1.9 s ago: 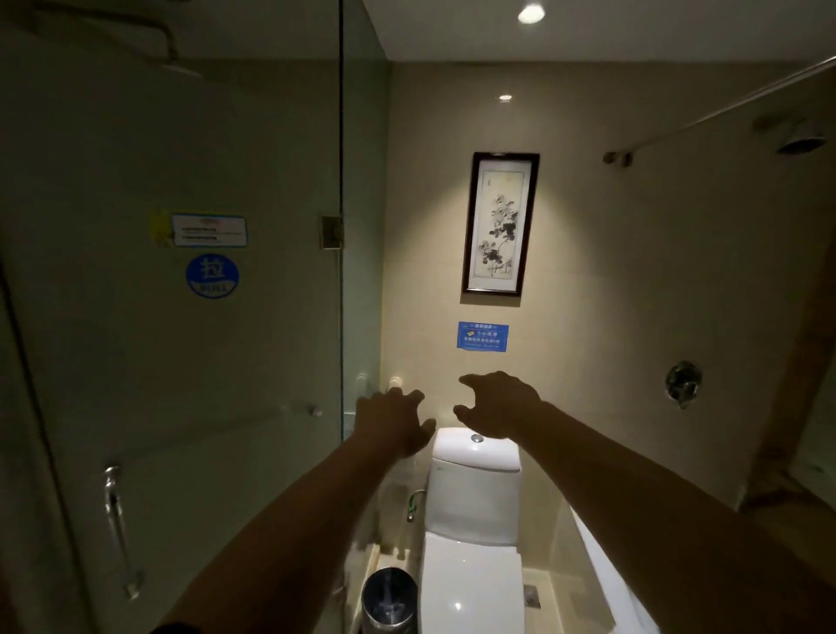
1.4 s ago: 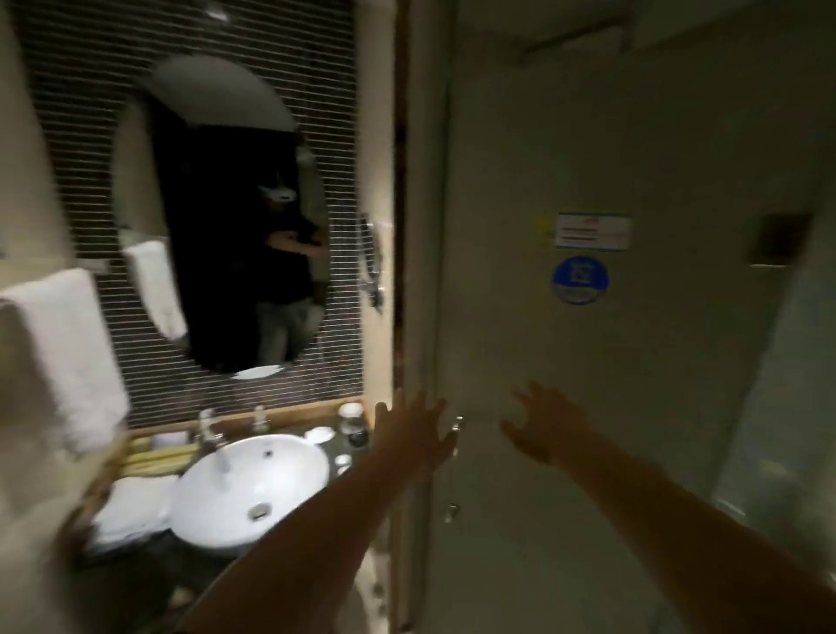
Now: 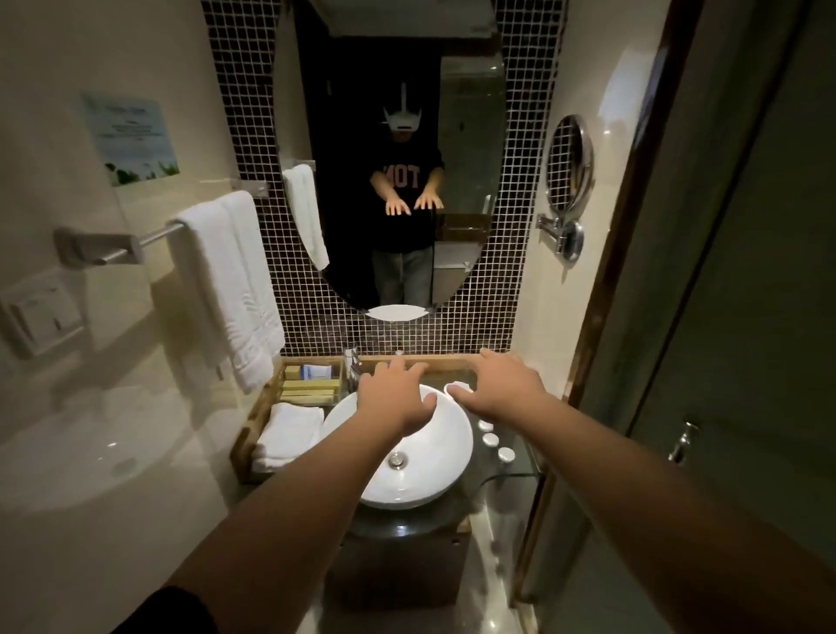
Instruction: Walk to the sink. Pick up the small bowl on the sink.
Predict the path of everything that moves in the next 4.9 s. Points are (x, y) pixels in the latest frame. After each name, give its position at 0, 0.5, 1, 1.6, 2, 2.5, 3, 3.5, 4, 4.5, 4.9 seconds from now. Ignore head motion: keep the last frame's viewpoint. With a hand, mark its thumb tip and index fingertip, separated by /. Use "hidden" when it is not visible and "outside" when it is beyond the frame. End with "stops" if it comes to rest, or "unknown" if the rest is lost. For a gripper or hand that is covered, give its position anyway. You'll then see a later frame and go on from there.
small white scalloped bowl: (458, 388) (458, 388) (458, 388) (458, 388) (456, 388) (453, 400) (439, 383) (417, 389) (392, 396) (364, 404) (357, 423)
left hand: (435, 392)/(423, 364) (411, 344)/(398, 327) (396, 333)/(387, 322) (423, 365)/(418, 355) (443, 377)/(441, 375) (441, 391)/(442, 385) (415, 406)/(416, 393) (365, 418)/(368, 418) (351, 418)/(357, 409) (334, 423)/(333, 416) (316, 461)/(306, 430)
right hand: (447, 386)/(459, 361) (425, 332)/(431, 323) (411, 330)/(420, 330) (430, 369)/(438, 361) (459, 392)/(456, 377) (457, 401)/(453, 387) (438, 387)/(432, 363) (407, 404)/(381, 395) (400, 395)/(373, 380) (358, 409)/(363, 380) (348, 427)/(358, 399)

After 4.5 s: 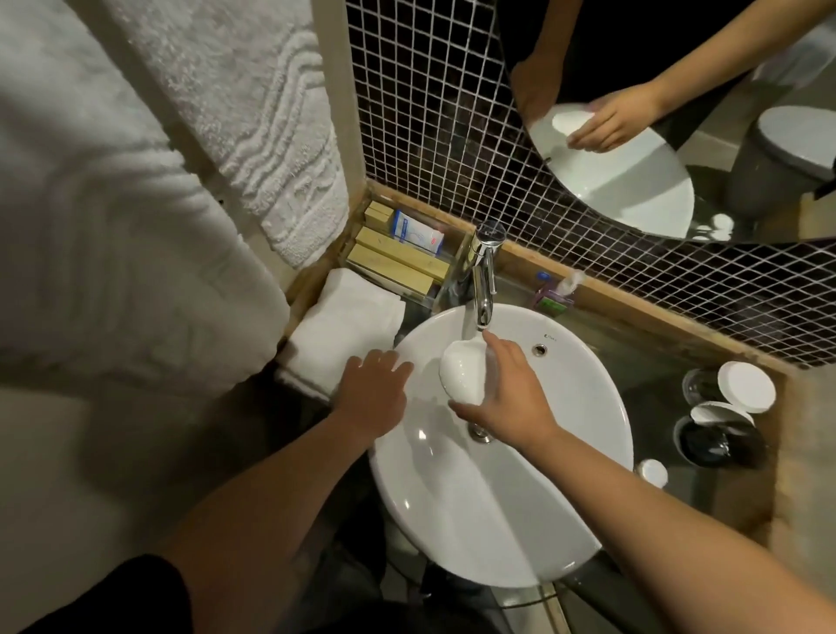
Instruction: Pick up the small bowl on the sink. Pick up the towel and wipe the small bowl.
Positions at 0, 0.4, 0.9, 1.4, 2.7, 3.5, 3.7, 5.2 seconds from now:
small white scalloped bowl: (466, 371) (443, 389) (440, 397) (437, 371) (424, 322) (443, 333) (449, 341) (463, 338)
small white hand towel: (342, 329) (342, 329) (340, 328) (372, 309) (382, 314) (370, 323) (366, 332) (380, 374)
left hand: (403, 388)/(408, 363) (362, 411)/(364, 350) (402, 333)/(382, 295) (371, 306)/(378, 274) (407, 364)/(414, 319) (382, 390)/(398, 338) (370, 355)/(380, 317) (403, 360)/(436, 325)
right hand: (448, 407)/(483, 334) (422, 413)/(461, 354) (413, 417)/(455, 359) (411, 390)/(454, 334) (407, 346)/(426, 310) (447, 347)/(452, 318) (459, 336)/(459, 312) (455, 342)/(469, 338)

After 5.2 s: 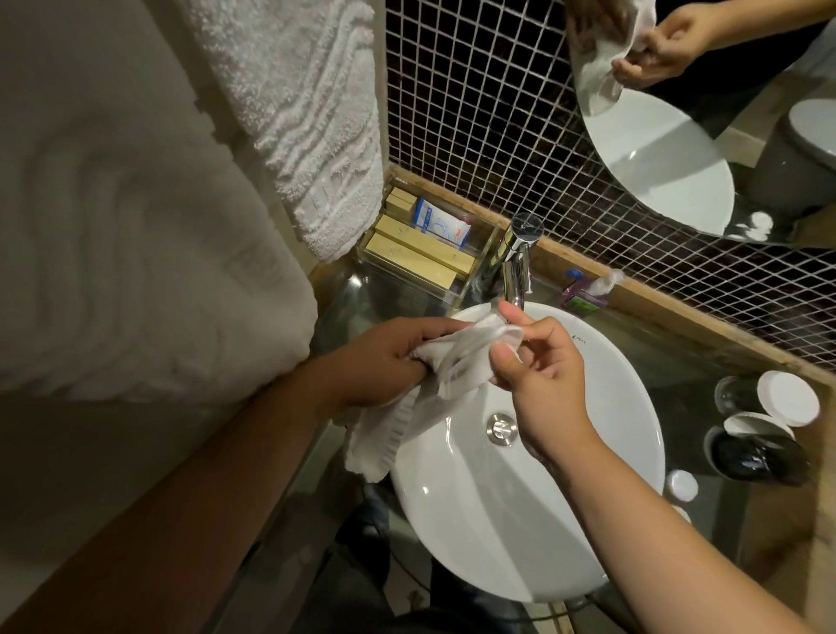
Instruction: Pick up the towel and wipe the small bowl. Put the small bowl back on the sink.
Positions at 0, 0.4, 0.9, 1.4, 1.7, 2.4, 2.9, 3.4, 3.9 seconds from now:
small white scalloped bowl: (494, 340) (514, 329) (528, 338) (548, 382) (543, 391) (663, 397) (698, 377) (684, 383) (679, 384)
small white hand towel: (421, 386) (459, 335) (354, 292) (365, 361) (365, 338) (490, 316) stops
left hand: (436, 365)/(472, 328) (442, 397)/(488, 343) (377, 356)/(390, 283) (390, 378)/(392, 338) (396, 336)/(383, 298) (653, 437)/(668, 355) (674, 396)/(696, 349) (658, 389)/(678, 358) (661, 400)/(675, 348)
right hand: (493, 348)/(512, 345) (525, 339)/(537, 336) (541, 354)/(545, 352) (563, 395)/(567, 390) (556, 402)/(564, 400) (676, 408)/(680, 407) (714, 394)/(712, 389) (699, 397)/(694, 389) (693, 403)/(698, 393)

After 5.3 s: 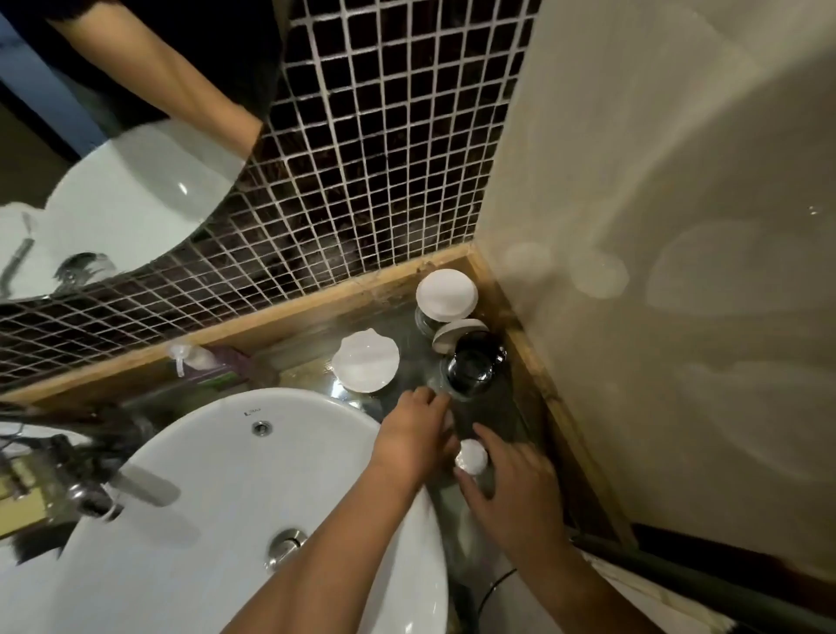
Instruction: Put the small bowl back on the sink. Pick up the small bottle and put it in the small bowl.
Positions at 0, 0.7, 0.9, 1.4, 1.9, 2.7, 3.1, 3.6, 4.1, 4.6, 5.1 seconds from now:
small white-capped bottle: (470, 456) (409, 396) (397, 373) (360, 363) (362, 360) (363, 361) (363, 361) hidden hidden hidden hidden
small white-capped bottle: (508, 515) (508, 515) (508, 515) (508, 515) (508, 515) (508, 515) (480, 482) (354, 355) (357, 356) stops
left hand: (455, 432)/(445, 403) (380, 369)/(369, 341) (367, 374)/(347, 339) (343, 381)/(323, 355) (341, 384)/(331, 362) (486, 539)/(482, 485) (439, 512)/(439, 472) (343, 433)/(345, 395) (340, 437)/(346, 394) (351, 372)/(344, 344) (361, 373)/(350, 343)
right hand: (455, 474)/(475, 429) (395, 414)/(415, 373) (388, 392)/(406, 349) (356, 380)/(377, 330) (361, 375)/(378, 323) (494, 542)/(531, 502) (479, 505)/(490, 448) (356, 363)/(361, 337) (359, 364)/(367, 340) (365, 372)/(379, 338) (370, 373)/(383, 346)

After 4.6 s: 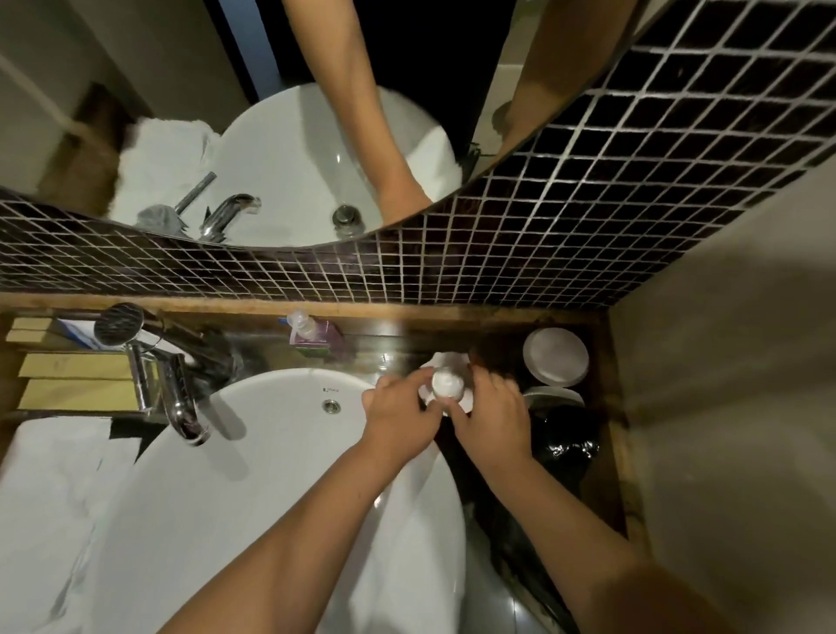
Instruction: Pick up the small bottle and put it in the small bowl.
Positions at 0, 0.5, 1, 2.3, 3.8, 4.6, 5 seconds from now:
small white scalloped bowl: (448, 382) (448, 382) (448, 382) (448, 382) (448, 382) (424, 383) (425, 382)
small white-capped bottle: (447, 383) (450, 381) (446, 385) (431, 382) stops
left hand: (433, 395)/(435, 363) (443, 399)/(441, 363) (435, 405)/(433, 361) (415, 395)/(414, 369) (420, 401)/(415, 376) unknown
right hand: (445, 398)/(469, 368) (449, 400)/(469, 377) (441, 408)/(462, 378) (426, 404)/(448, 365) (425, 403)/(449, 363) (419, 422)/(441, 358) (426, 423)/(438, 358)

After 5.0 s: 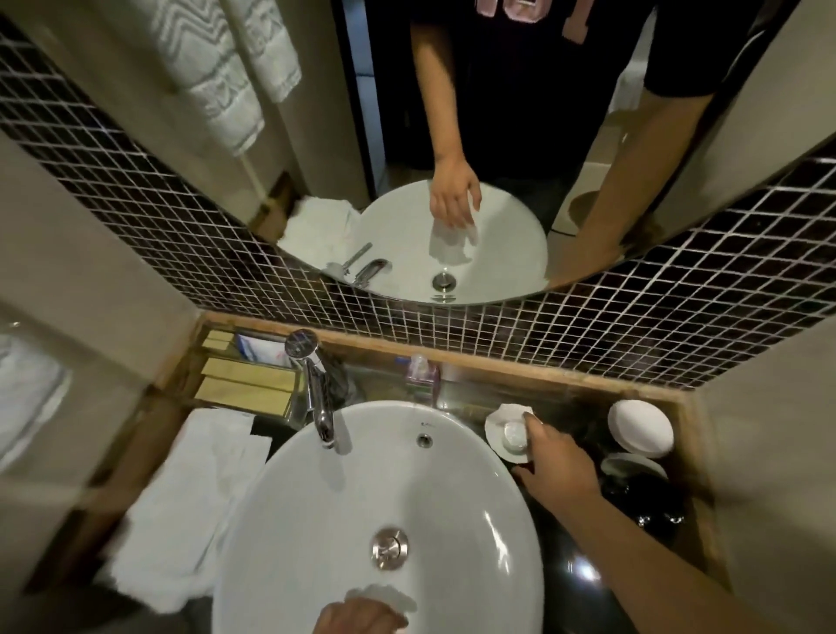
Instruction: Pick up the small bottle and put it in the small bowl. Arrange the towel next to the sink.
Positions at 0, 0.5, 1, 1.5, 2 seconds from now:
small white hand towel: (186, 503) (186, 503) (201, 492) (228, 489) (215, 499)
right hand: (511, 469)/(526, 412) (376, 481)/(365, 426) (206, 509)/(189, 474) (195, 461)/(201, 442) (220, 465)/(211, 455)

